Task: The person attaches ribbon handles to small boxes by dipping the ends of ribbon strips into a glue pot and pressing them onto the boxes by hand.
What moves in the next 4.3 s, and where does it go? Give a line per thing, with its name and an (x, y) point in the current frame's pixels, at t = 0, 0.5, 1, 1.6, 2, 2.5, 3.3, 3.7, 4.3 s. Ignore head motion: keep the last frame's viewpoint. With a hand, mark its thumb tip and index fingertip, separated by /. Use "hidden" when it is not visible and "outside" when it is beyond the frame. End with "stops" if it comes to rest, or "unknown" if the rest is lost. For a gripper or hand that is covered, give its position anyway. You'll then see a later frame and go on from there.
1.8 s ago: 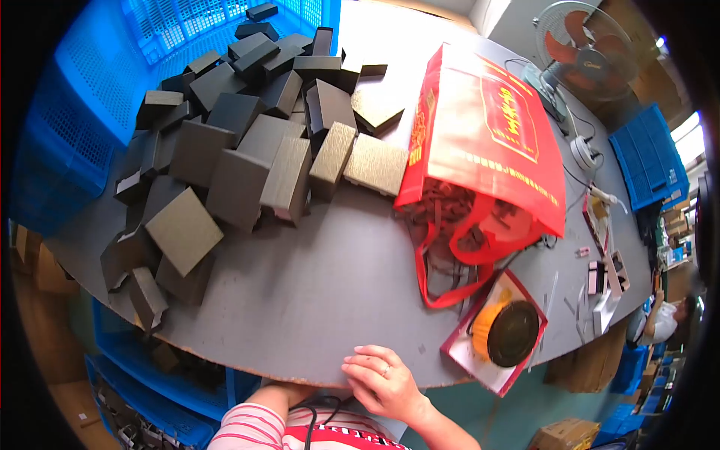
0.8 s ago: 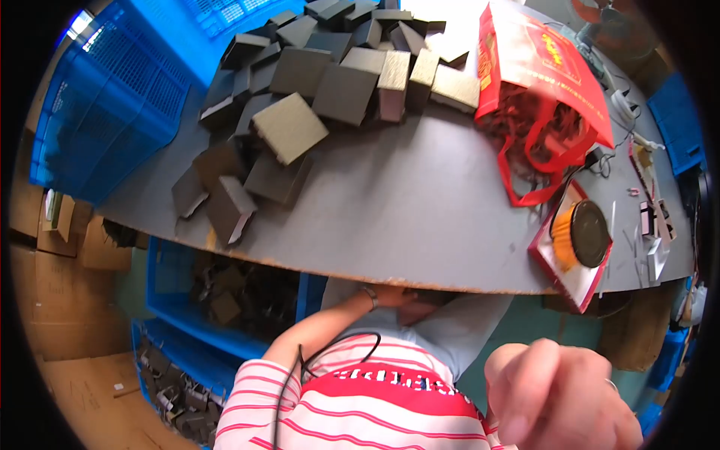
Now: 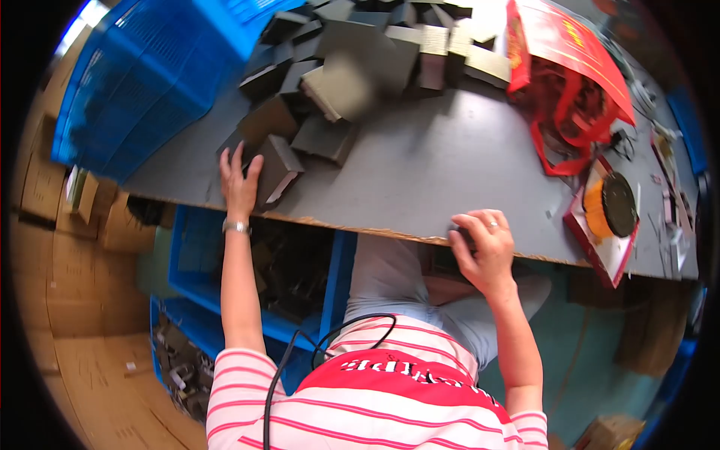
small dark gold box: (277, 170) (400, 141) (489, 169) (512, 162) (511, 159) (516, 167) (563, 204) stops
small dark gold box: (338, 88) (338, 88) (338, 88) (450, 106) (458, 101) (461, 104) (490, 111) stops
grey ribbon strip: hidden hidden hidden hidden (538, 143) (597, 270) (605, 292) (624, 280) (621, 272)
left hand: (256, 159)/(240, 143) (396, 172)/(361, 142) (460, 183)/(481, 148) (465, 156)/(504, 149) (492, 198)/(497, 148) (484, 195)/(506, 156) (541, 224)/(572, 188) (542, 228)/(573, 193) (540, 229)/(571, 194)
right hand: (457, 232)/(459, 220) (439, 230)/(443, 208) (598, 265)/(606, 265) (564, 190)/(568, 180) (540, 160)/(545, 158) (615, 280)/(590, 286) (623, 264)/(621, 260) (632, 251)/(630, 250) (640, 241)/(634, 244)

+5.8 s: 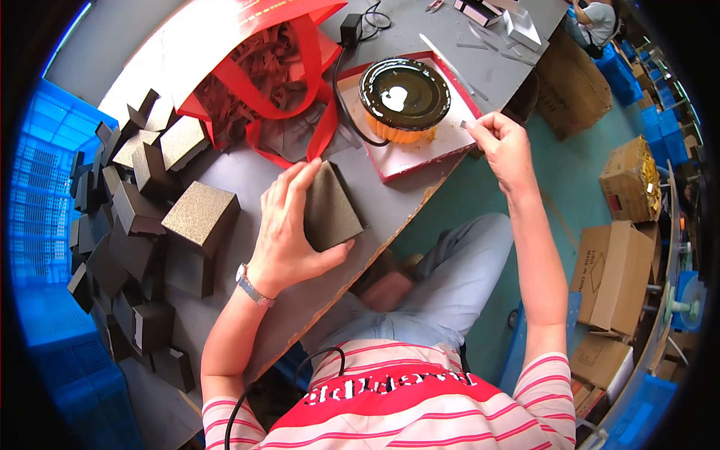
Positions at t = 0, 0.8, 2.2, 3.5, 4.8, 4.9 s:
small dark gold box: (331, 207) (347, 217) (357, 216) (372, 211) (368, 221) (368, 222)
grey ribbon strip: (475, 141) (409, 224) (441, 195) (451, 175) (410, 219) (410, 220)
left hand: (342, 242)/(320, 161) (351, 260)/(339, 170) (362, 257)/(357, 168) (371, 250)/(370, 163) (366, 257)/(374, 172) (365, 259)/(376, 174)
right hand: (467, 123)/(471, 134) (377, 230)/(393, 231) (504, 139)/(497, 139) (450, 108)/(452, 123) (387, 190)/(398, 193) (385, 188)/(398, 193)

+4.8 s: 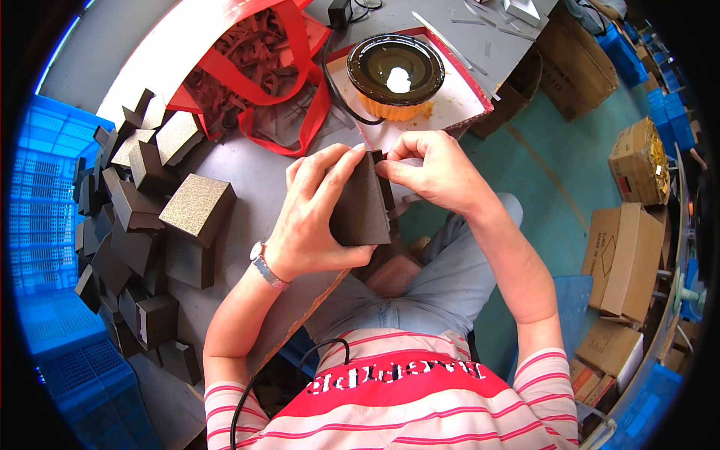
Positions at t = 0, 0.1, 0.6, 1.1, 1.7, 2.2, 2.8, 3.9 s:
small dark gold box: (362, 202) (363, 204) (317, 222) (262, 249) (294, 258) (256, 220) (251, 230) (251, 230)
grey ribbon strip: (409, 199) (410, 200) (381, 201) (225, 221) (283, 201) (282, 219) (332, 270) (332, 270)
grey ribbon strip: hidden hidden hidden hidden hidden (312, 193) (337, 189) (337, 189)
red tote bag: (225, 32) (225, 32) (225, 32) (225, 32) (225, 32) (225, 32) (217, 33) (221, 13)
left hand: (361, 240)/(362, 149) (360, 242)/(365, 151) (337, 267)/(289, 169) (267, 266)/(219, 244) (294, 289)/(271, 236) (274, 275)/(256, 223) (177, 83)/(189, 43) (189, 91)/(194, 46)
right hand: (380, 169)/(393, 172) (379, 167)/(393, 172) (369, 166)/(365, 191) (288, 143)/(287, 139) (309, 202)/(304, 195) (352, 171)/(334, 154) (324, 152)/(300, 142) (223, 30)/(228, 11)

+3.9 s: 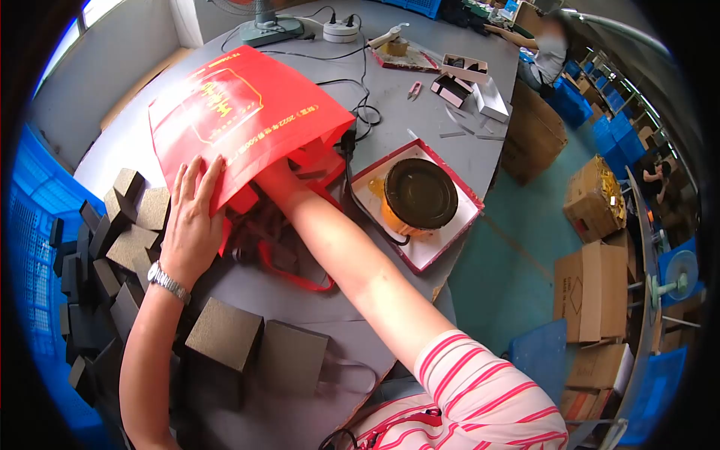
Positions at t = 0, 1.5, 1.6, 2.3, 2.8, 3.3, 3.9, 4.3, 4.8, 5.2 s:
small dark gold box: (291, 358) (291, 358) (291, 358) (291, 358) (291, 358) (291, 358) (308, 352) (317, 349) (302, 346) (304, 347)
grey ribbon strip: (369, 379) (369, 379) (369, 379) (369, 379) (369, 379) (369, 379) (362, 361) (309, 359) (316, 367) (316, 362)
grey ribbon strip: hidden (323, 308) (324, 307) (357, 332) (406, 391) (419, 411) (470, 339) (478, 235) (471, 223) (476, 253)
red tote bag: (245, 121) (268, 150) stops
left hand: (210, 209)/(218, 158) (272, 292)/(262, 253) (291, 341)/(288, 318) (382, 385)/(362, 377) (401, 407)/(387, 405) (415, 412)/(396, 397) (335, 385)/(346, 331) (312, 349)/(307, 335) (299, 370)/(321, 360) (307, 371)/(319, 364)
right hand: (236, 134)/(240, 111) (348, 318)/(343, 307) (350, 319)/(345, 307) (383, 357)/(387, 348) (431, 392)/(428, 379) (422, 413)/(423, 408) (462, 313)/(460, 315) (476, 226)/(473, 231) (461, 208)/(462, 216) (460, 207)/(462, 216)

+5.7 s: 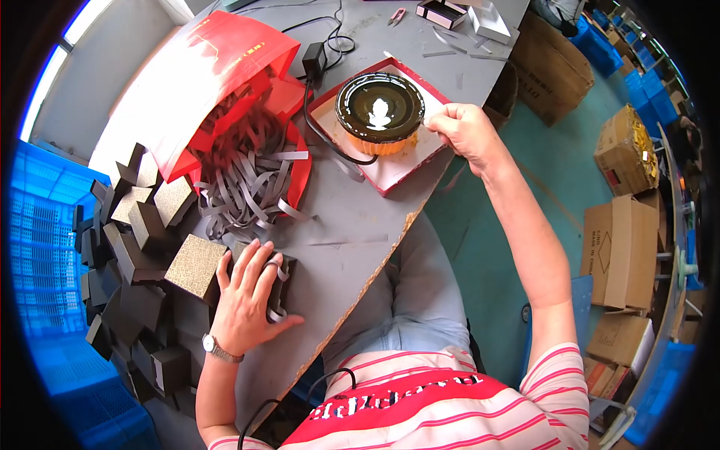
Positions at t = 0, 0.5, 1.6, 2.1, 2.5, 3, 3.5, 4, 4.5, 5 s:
small dark gold box: (268, 281) (316, 261) (324, 256) (315, 260) (311, 251) (331, 220) (350, 201) (361, 203) hidden hidden
grey ribbon strip: (273, 281) (309, 277) (320, 275) (303, 282) (296, 276) (312, 236) (337, 221) (357, 225) hidden hidden
grey ribbon strip: (456, 177) (371, 285) (360, 289) (347, 281) (388, 250) (414, 224) (430, 203) (437, 180) (441, 191) (436, 191)
left hand: (299, 318)/(277, 258) (352, 303)/(299, 221) (355, 291)/(311, 219) (356, 298)/(299, 225) (356, 292)/(292, 216) (363, 246)/(323, 184) (380, 227)/(339, 161) (386, 232)/(349, 164) unknown
right hand: (426, 119)/(430, 127) (361, 270)/(364, 270) (344, 275)/(352, 276) (355, 281)/(356, 281) (444, 234)/(436, 232) (480, 164)/(469, 168) (452, 136)/(448, 140) (428, 123)/(429, 133) (431, 123)/(429, 132) (420, 119)/(428, 131)

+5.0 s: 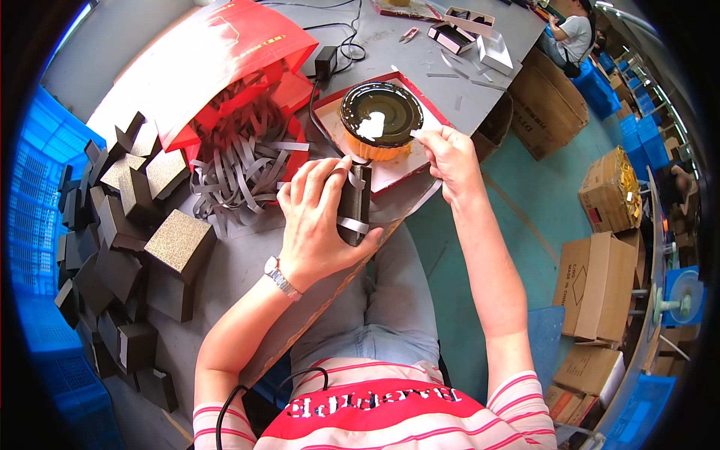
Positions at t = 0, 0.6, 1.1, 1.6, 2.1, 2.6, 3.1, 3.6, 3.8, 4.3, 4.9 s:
small dark gold box: hidden (347, 206) (350, 211) (350, 216) (351, 221) (197, 423) (246, 422) hidden hidden hidden hidden
small dark gold box: (170, 292) (170, 292) (170, 292) (170, 292) (170, 292) (170, 292) (170, 292) (170, 292) (171, 286) (258, 303) (284, 241)
grey ribbon strip: hidden (340, 226) (342, 232) (344, 237) (345, 241) (213, 393) hidden hidden hidden hidden hidden
grey ribbon strip: (423, 199) (422, 222) (392, 230) (396, 241) (389, 245) (235, 412) hidden hidden hidden hidden hidden
grey ribbon strip: (352, 211) (352, 211) (352, 211) (352, 211) (352, 211) (352, 211) (285, 243) (316, 238) (318, 243) (400, 247) (378, 249)
right hand: (417, 130)/(424, 142) (418, 163)/(423, 172) (364, 191)/(369, 197) (363, 190)/(368, 196) (364, 195)/(364, 200) (323, 221)/(326, 213) (293, 243)/(291, 238) (249, 276)/(246, 273) (262, 294)/(261, 291) (375, 244)/(380, 232) (365, 232)/(366, 229)

